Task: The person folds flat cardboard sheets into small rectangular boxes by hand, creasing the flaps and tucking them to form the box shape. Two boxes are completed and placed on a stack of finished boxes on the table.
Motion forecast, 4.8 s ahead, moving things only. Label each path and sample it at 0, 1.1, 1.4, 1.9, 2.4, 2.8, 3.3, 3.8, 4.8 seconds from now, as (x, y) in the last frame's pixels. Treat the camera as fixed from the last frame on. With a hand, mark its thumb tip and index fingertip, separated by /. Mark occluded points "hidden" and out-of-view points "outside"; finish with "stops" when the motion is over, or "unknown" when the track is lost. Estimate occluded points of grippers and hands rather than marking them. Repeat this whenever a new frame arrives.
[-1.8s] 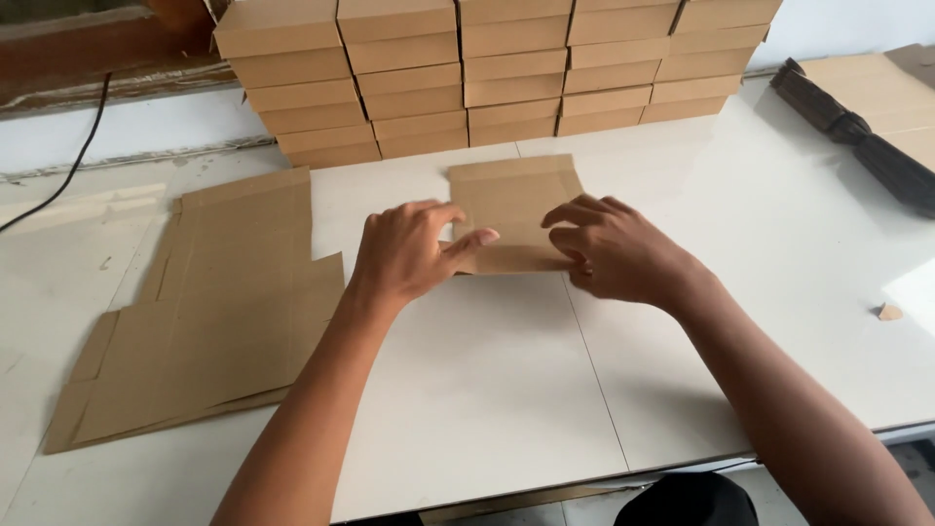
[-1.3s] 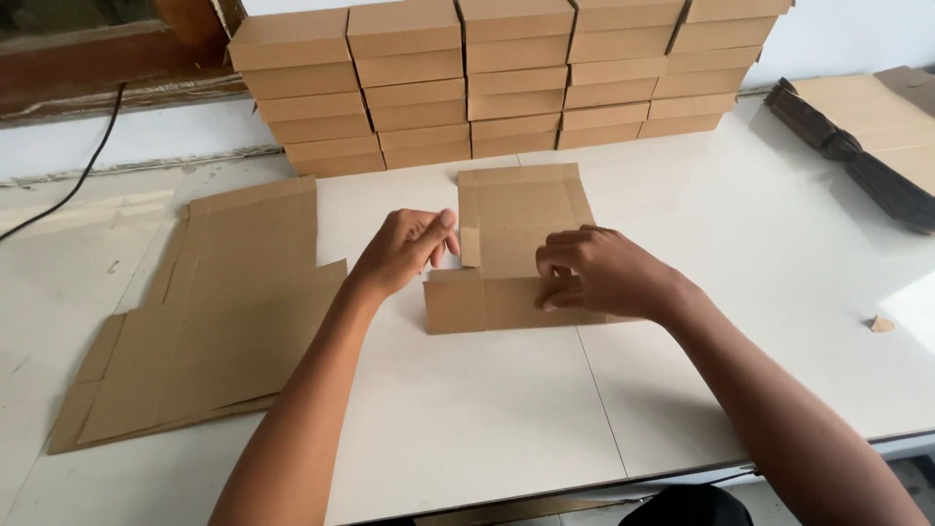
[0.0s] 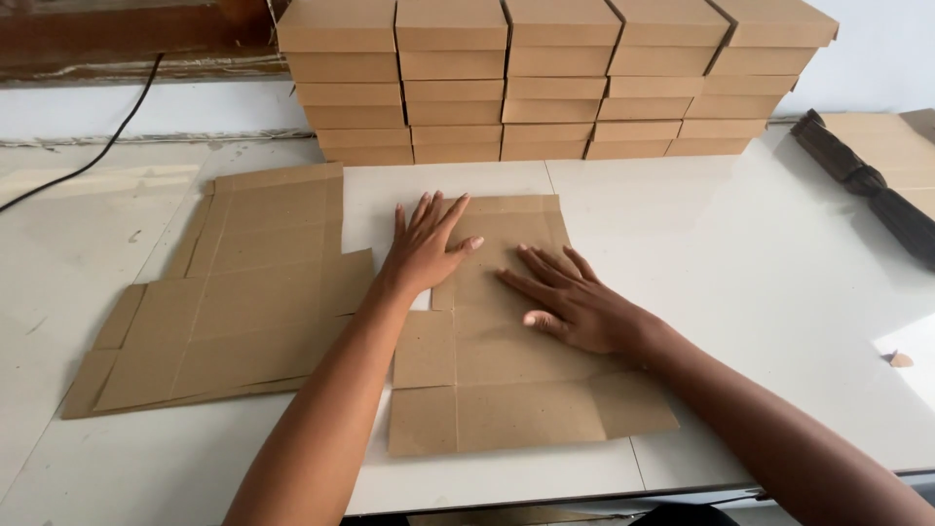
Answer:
brown cardboard box blank: (508, 324) (531, 353) (539, 358) (554, 365) (551, 316) (548, 301) (559, 310) (540, 313) (539, 315)
left hand: (478, 237)/(468, 197) (514, 256)/(509, 227) (497, 246)/(498, 244) (488, 258)/(478, 242) (498, 244)/(510, 236) (536, 286)/(530, 238) (533, 275)/(530, 244) (502, 258)/(504, 226) (516, 262)/(472, 240)
right hand: (517, 318)/(498, 272) (527, 256)/(521, 239) (565, 244)/(567, 236) (562, 250)/(568, 237) (584, 230)/(582, 232) (572, 261)/(571, 266) (526, 274)/(524, 232) (558, 253)/(570, 222) (573, 256)/(566, 234)

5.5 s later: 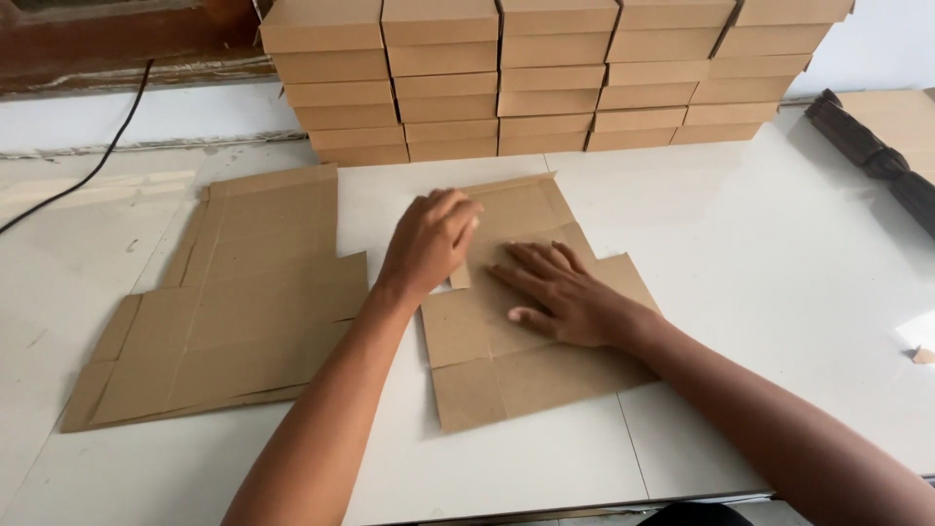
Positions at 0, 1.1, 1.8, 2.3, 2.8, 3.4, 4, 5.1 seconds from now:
brown cardboard box blank: (526, 300) (579, 258) (582, 256) (581, 259) (579, 259) (577, 258) (575, 259) (565, 265)
left hand: (471, 223)/(478, 214) (488, 275)/(460, 247) (494, 256)/(486, 243) (503, 256)/(474, 241) (524, 349)/(554, 306) (540, 293)/(535, 249) (525, 290)/(496, 239) (516, 277)/(508, 242)
right hand: (504, 310)/(488, 266) (538, 258)/(547, 223) (538, 259)/(546, 225) (538, 263)/(544, 227) (542, 259)/(545, 230) (527, 308)/(537, 239) (530, 325)/(533, 240) (534, 350)/(512, 240)

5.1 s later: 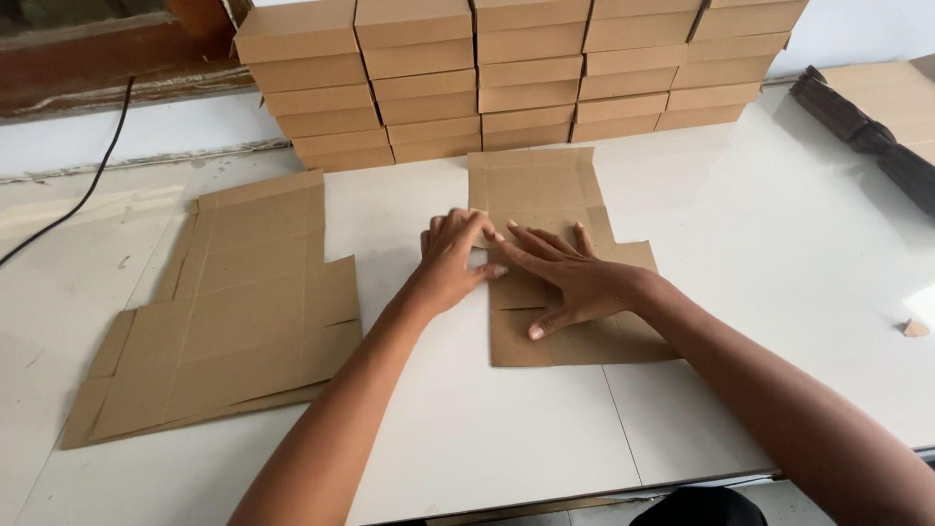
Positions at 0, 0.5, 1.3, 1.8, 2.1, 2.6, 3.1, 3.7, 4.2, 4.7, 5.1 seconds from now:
brown cardboard box blank: (551, 260) (548, 262) (549, 259) (549, 260) (545, 267) (521, 304) (520, 300) (522, 312) (527, 312) stops
left hand: (503, 275)/(493, 240) (516, 269)/(499, 207) (494, 250)/(485, 234) (497, 240)/(499, 220) (495, 233)/(437, 205) (435, 213)/(396, 190) (407, 180)/(368, 176) (414, 213)/(376, 192) (449, 241)/(469, 227) (457, 226)/(425, 168) (452, 223)/(417, 177)
right hand: (523, 347)/(496, 239) (526, 349)/(497, 252) (530, 348)/(498, 260) (525, 346)/(510, 276) (522, 356)/(497, 281) (516, 408)/(473, 323) (526, 410)/(475, 337) (484, 396)/(452, 308) (480, 391)/(455, 307) stops

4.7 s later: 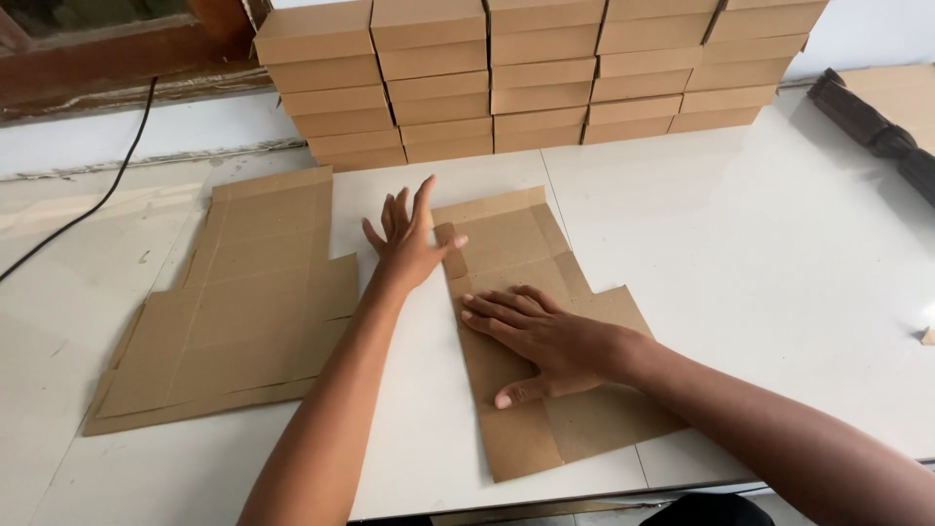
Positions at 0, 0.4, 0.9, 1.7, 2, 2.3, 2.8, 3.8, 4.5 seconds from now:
left hand: (465, 238)/(433, 180) (460, 235)/(425, 188) (442, 224)/(419, 213) (484, 238)/(462, 208) (486, 238)/(470, 215) (515, 224)/(493, 204) (500, 211)/(507, 206) (521, 215)/(523, 200) (492, 196)/(511, 179)
right hand: (488, 409)/(462, 322) (489, 409)/(460, 323) (489, 409)/(459, 322) (515, 253)/(512, 223) (531, 238)/(548, 198) (529, 243)/(539, 192) (541, 232)/(536, 167) (537, 233)/(540, 185) (530, 242)/(539, 203)

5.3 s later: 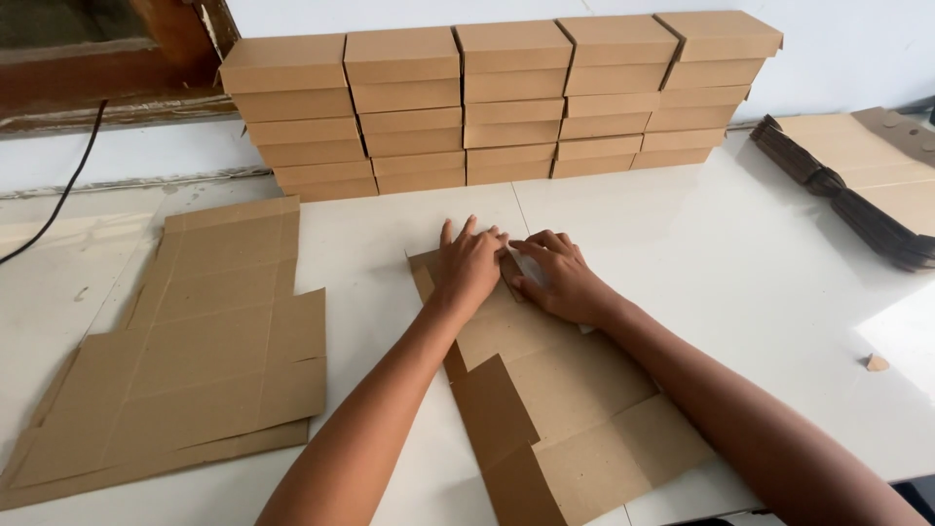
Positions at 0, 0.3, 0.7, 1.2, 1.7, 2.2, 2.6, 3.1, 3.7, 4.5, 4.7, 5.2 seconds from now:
brown cardboard box blank: (541, 373) (539, 370) (537, 364) (530, 364) (530, 361) (523, 355) (508, 336) (496, 337) (490, 331) (497, 326) (497, 325) (485, 323)
left hand: (495, 250)/(507, 239) (500, 253)/(506, 235) (514, 262)/(506, 233) (517, 261)/(503, 227) (527, 290)/(529, 243) (533, 287)/(526, 245) (510, 267)/(509, 240) (512, 268)/(538, 255) (532, 324)/(546, 266) (530, 303)/(520, 253) (530, 305)/(521, 254) (529, 303)/(528, 255)
right hand: (516, 282)/(513, 248) (513, 282)/(509, 261) (540, 315)/(537, 300) (534, 286)/(523, 290) (535, 302)/(556, 297) (549, 349)/(577, 325) (544, 283)/(559, 290) (537, 329)/(536, 317) (536, 346)/(521, 371) (555, 329)/(573, 323) (564, 345)/(579, 330) (567, 329)/(551, 348)

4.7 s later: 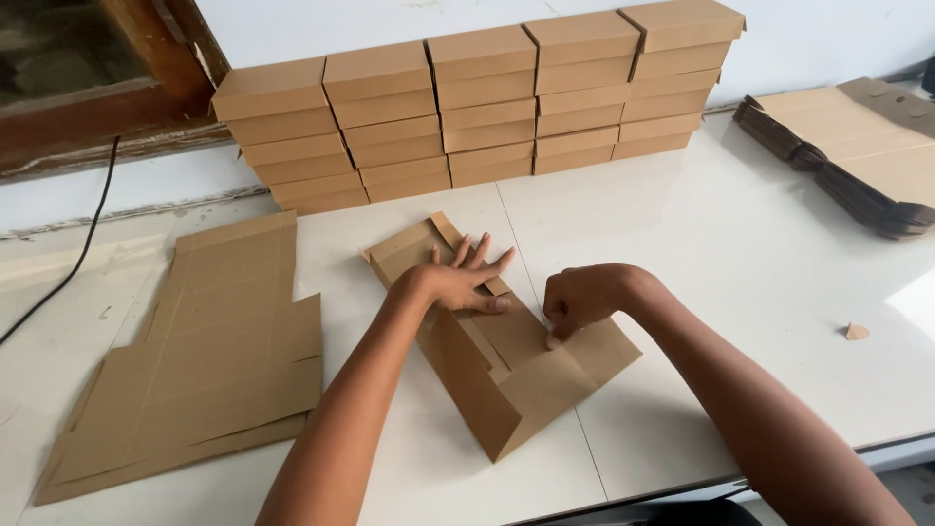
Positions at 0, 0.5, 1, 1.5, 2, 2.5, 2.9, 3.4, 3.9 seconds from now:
brown cardboard box blank: (489, 327) (476, 326) (475, 324) (478, 323) (464, 321) (459, 321) (461, 314) (460, 294) (452, 280)
left hand: (519, 306)/(512, 256) (517, 303)/(518, 256) (517, 305)/(518, 258) (516, 305)/(518, 258) (490, 272)/(495, 252) (488, 388)/(483, 331) (479, 396)/(459, 348) (433, 326)/(451, 307) (414, 324)/(404, 225)
right hand: (557, 343)/(571, 327) (553, 326)/(539, 347) (567, 364)/(588, 348) (602, 412)/(616, 382) (552, 377)/(539, 348) (529, 429)/(472, 325) (520, 334)/(525, 316) (527, 276)/(509, 233) (508, 275)/(484, 223)

